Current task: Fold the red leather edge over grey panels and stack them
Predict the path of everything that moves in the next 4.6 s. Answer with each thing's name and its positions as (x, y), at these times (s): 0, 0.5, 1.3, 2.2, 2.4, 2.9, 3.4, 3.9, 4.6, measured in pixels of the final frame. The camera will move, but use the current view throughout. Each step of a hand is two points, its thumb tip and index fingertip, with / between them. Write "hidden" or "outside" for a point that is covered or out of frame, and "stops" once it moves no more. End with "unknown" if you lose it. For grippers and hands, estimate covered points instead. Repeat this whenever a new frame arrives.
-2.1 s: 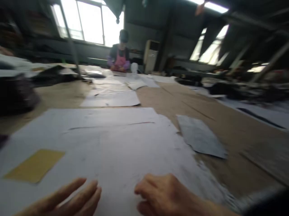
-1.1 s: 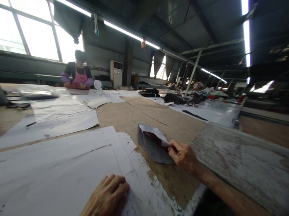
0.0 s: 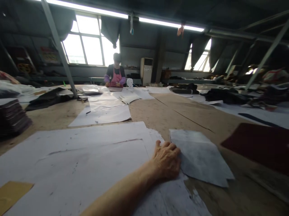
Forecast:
left hand: (180, 161)/(180, 157) (158, 141)/(161, 155) (114, 193)/(120, 190) (112, 189)/(122, 197) (108, 191)/(122, 198) (109, 190)/(122, 196) (109, 190)/(121, 197) (108, 192)/(121, 198) (96, 183)/(110, 189)

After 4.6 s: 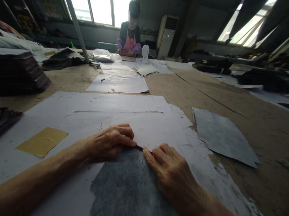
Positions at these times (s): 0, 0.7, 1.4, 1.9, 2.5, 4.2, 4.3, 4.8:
grey panel with red leather edge: (126, 187) (121, 174) (119, 171) (120, 173) (118, 174) (125, 149) (128, 148) (136, 137)
left hand: (125, 142)/(138, 149) (118, 138)/(127, 141) (108, 135)/(115, 138) (106, 150)/(113, 153) (103, 146)/(115, 147) unknown
right hand: (154, 159)/(142, 150) (142, 154)/(131, 147) (140, 155)/(123, 139) (141, 156)/(118, 138) (140, 152)/(118, 135) (131, 156)/(134, 145) (131, 155)/(133, 145) (150, 125)/(153, 127)

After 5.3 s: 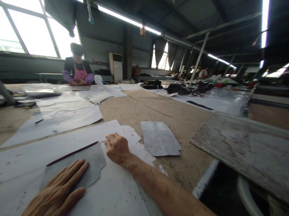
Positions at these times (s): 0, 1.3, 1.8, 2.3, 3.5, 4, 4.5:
grey panel with red leather edge: hidden (160, 128) (162, 131) (156, 145) hidden outside outside
thin stack of grey panels: (160, 139) (160, 139) (164, 141) (156, 149) stops
left hand: (80, 187)/(86, 162) (139, 149)/(136, 139) (152, 125)/(151, 126) (135, 153)/(134, 149) (146, 162)/(141, 153) (91, 195)/(90, 190) outside/(80, 210)
right hand: (104, 141)/(105, 138) (173, 137)/(168, 138) unknown

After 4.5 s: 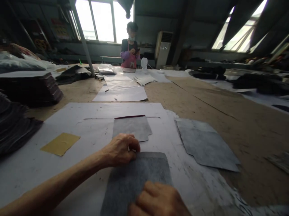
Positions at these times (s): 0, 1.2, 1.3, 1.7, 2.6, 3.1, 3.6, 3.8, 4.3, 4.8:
grey panel with red leather edge: (137, 183) (139, 186) (139, 184) (141, 180) (136, 189) (130, 187) (126, 186) (126, 183) (122, 178) (122, 178)
left hand: (133, 154)/(138, 155) (132, 156)/(140, 164) (133, 156)/(141, 163) (133, 154)/(144, 159) (131, 156)/(138, 164) (121, 152)/(131, 153) (119, 157)/(129, 157) (116, 156)/(128, 157) (109, 151)/(121, 153) (112, 152)/(118, 156)
right hand: (125, 206)/(135, 214) (166, 161)/(158, 161) (168, 161)/(160, 162) (168, 161)/(161, 155) (157, 157)/(147, 155) (147, 158)/(137, 155) (138, 159)/(132, 157) (133, 160)/(126, 156) (133, 158)/(123, 152) (129, 159)/(119, 154)

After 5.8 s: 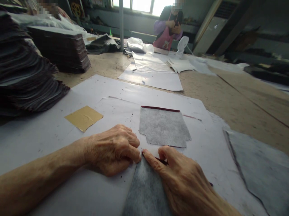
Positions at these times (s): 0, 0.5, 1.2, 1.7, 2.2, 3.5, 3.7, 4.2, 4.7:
grey panel with red leather edge: (163, 127) (163, 127) (163, 127) (163, 127) (163, 127) (163, 127) (159, 131) (174, 150) (169, 158)
grey panel with red leather edge: (153, 193) (153, 197) (159, 198) (155, 177) (158, 173) (160, 123) (157, 130) (168, 150) (166, 153)
left hand: (128, 158)/(134, 166) (128, 158)/(134, 166) (129, 158)/(136, 169) (149, 158)/(157, 160) (154, 147)/(149, 154) (147, 100)/(148, 104) (148, 103)/(149, 107) (159, 107)/(149, 115) (157, 121)/(148, 126)
right hand: (165, 170)/(144, 153) (167, 170)/(144, 155) (177, 164)/(163, 161) (169, 163)/(163, 161) (173, 155)/(171, 162) (174, 106)/(176, 106) (177, 112)/(180, 115) (200, 124)/(198, 130) (195, 133)/(193, 138)

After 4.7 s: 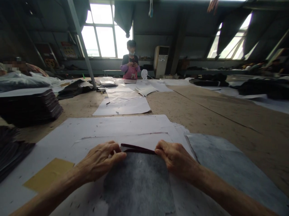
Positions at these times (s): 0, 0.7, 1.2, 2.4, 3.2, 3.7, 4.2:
grey panel with red leather edge: (139, 185) (126, 165) (134, 176) (138, 177) hidden hidden hidden
grey panel with red leather edge: (139, 180) (144, 158) (132, 166) (137, 174) (140, 171) (140, 164) (141, 157)
left hand: (125, 151)/(120, 157) (120, 144)/(117, 141) (112, 138)/(116, 143) (117, 152)/(118, 148) (137, 187)/(143, 166) unknown
right hand: (158, 149)/(158, 154) (168, 137)/(168, 142) (162, 137)/(163, 145) (159, 147)/(159, 151) (158, 143)/(159, 145) (192, 156)/(191, 155) (244, 203)/(238, 208)

